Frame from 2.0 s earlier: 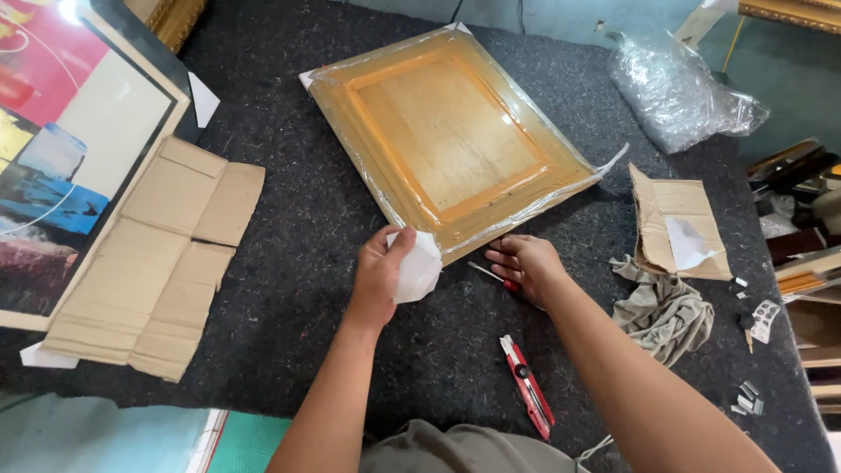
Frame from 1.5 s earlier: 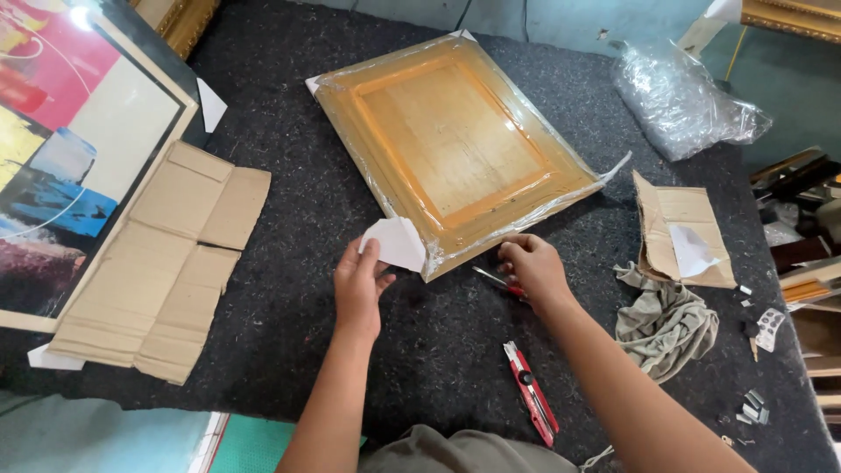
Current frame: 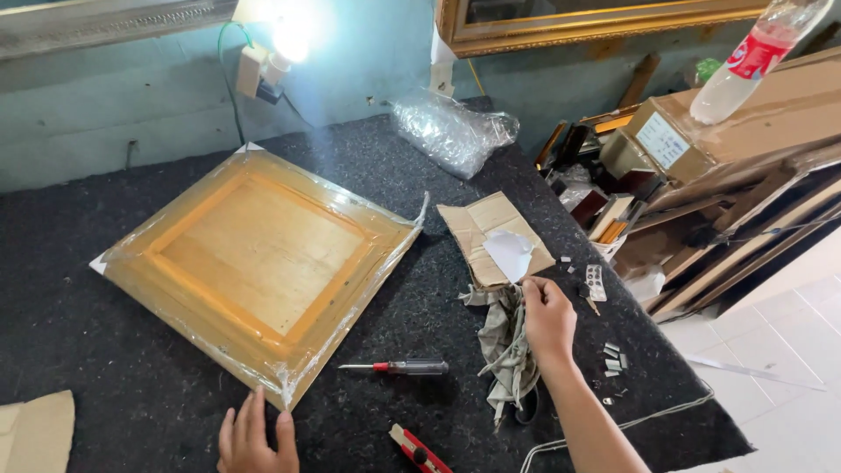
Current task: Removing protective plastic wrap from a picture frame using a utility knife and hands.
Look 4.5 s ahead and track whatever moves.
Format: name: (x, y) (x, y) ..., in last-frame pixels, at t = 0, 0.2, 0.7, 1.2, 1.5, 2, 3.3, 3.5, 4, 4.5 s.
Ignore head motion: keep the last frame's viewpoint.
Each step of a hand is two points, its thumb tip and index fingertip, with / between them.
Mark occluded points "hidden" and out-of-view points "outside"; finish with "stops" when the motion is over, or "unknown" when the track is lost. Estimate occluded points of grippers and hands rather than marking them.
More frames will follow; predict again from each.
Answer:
screwdriver with red and clear handle: (392, 367) (392, 367) (389, 369) (406, 371) (427, 371) (424, 370) (407, 377) stops
left hand: (282, 413)/(260, 389) (297, 412)/(275, 383) (350, 409)/(343, 365) (350, 390)/(331, 348) (348, 387)/(329, 343) stops
right hand: (531, 282)/(521, 284) (507, 292)/(496, 295) (390, 367)/(384, 363) (413, 388)/(406, 383) (424, 391)/(422, 379) (415, 386)/(420, 368) (354, 347)/(355, 338) (355, 329)/(355, 324) (353, 342)/(360, 338) (353, 341)/(362, 337)

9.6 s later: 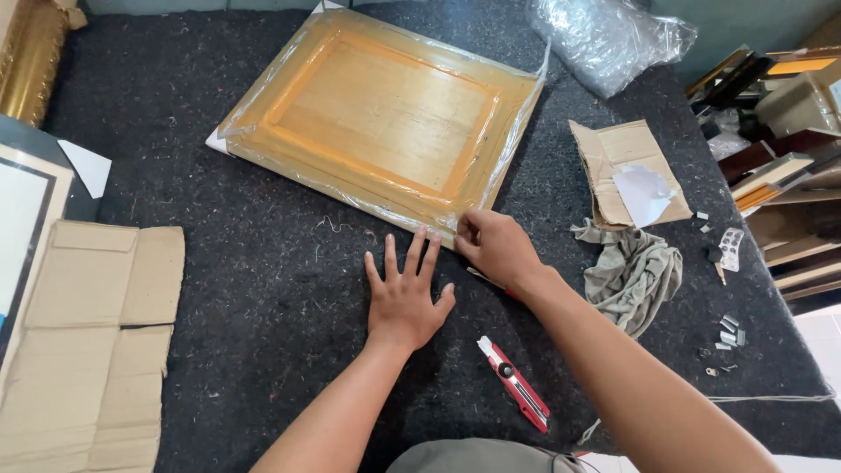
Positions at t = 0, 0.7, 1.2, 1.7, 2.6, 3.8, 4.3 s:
right hand: (459, 241)/(465, 237) (449, 247)/(458, 243) (461, 248)/(457, 236) (454, 248)/(465, 248) (452, 262)/(456, 257) (457, 254)/(462, 241) (464, 245)/(469, 244)

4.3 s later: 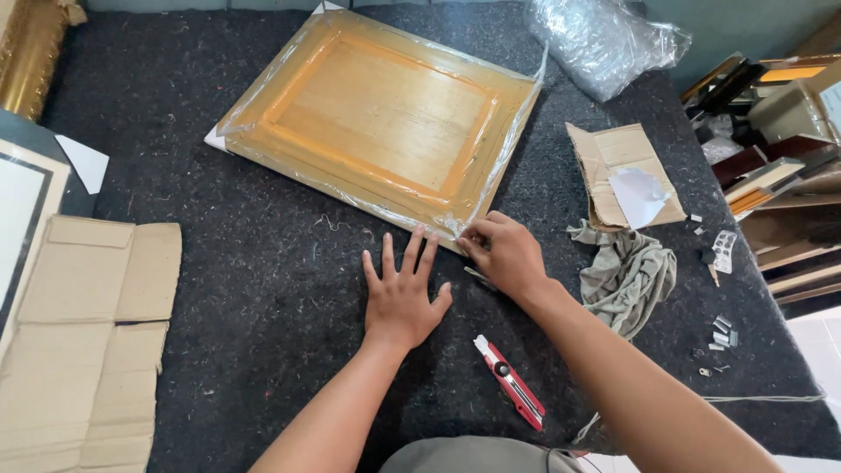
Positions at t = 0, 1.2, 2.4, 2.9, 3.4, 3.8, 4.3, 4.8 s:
left hand: (445, 288)/(435, 235) (446, 287)/(436, 236) (453, 240)/(442, 235) (460, 261)/(457, 255) (462, 242)/(456, 238) (462, 255)/(458, 248) (459, 238)/(458, 237) (459, 245)/(462, 237)
right hand: (462, 243)/(467, 242) (450, 246)/(465, 244) (485, 243)/(488, 242) stops

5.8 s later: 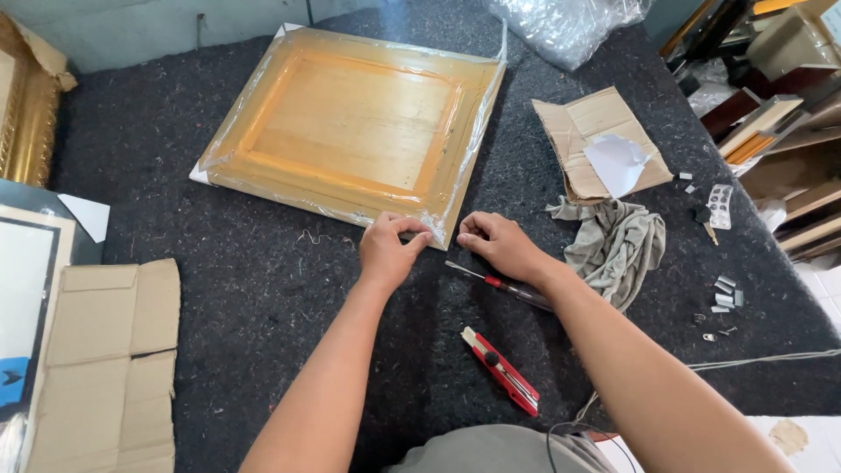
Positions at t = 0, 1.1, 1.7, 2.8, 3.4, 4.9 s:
left hand: (429, 238)/(427, 232) (430, 239)/(427, 237) (429, 240)/(427, 236) (451, 257)/(452, 251) (479, 257)/(479, 252) (419, 247)/(408, 216)
right hand: (457, 238)/(462, 238) (457, 238)/(462, 237) (457, 237)/(461, 236) (458, 254)/(460, 249) (485, 256)/(486, 251) (621, 94)/(613, 110)

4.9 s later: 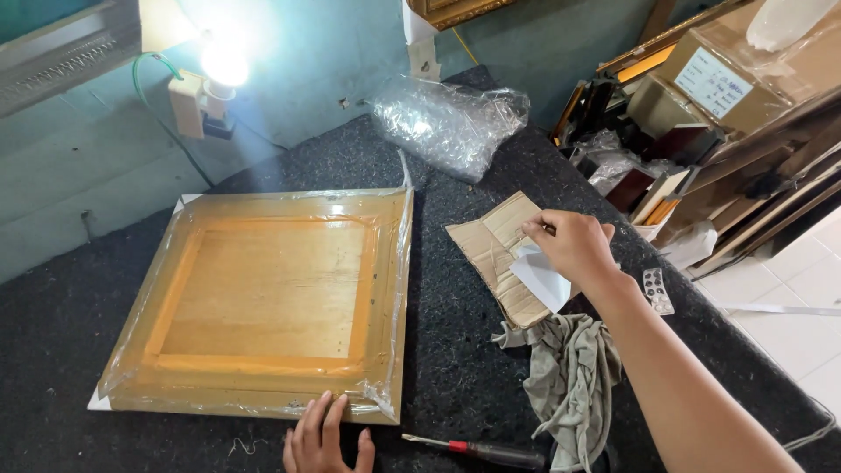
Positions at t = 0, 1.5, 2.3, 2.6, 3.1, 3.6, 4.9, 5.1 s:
screwdriver with red and clear handle: (469, 448) (464, 455) (448, 457) (416, 464) (390, 446) (405, 450) (436, 411) (481, 424)
left hand: (366, 430)/(345, 399) (374, 405)/(370, 402) (352, 432)/(342, 414) (344, 442)/(298, 406) (350, 423)/(302, 389) stops
right hand: (525, 223)/(524, 234) outside/(470, 452) outside/(435, 447) outside/(401, 443) outside/(393, 437) (400, 466)/(421, 468) (426, 417)/(423, 389) (379, 413)/(377, 402)

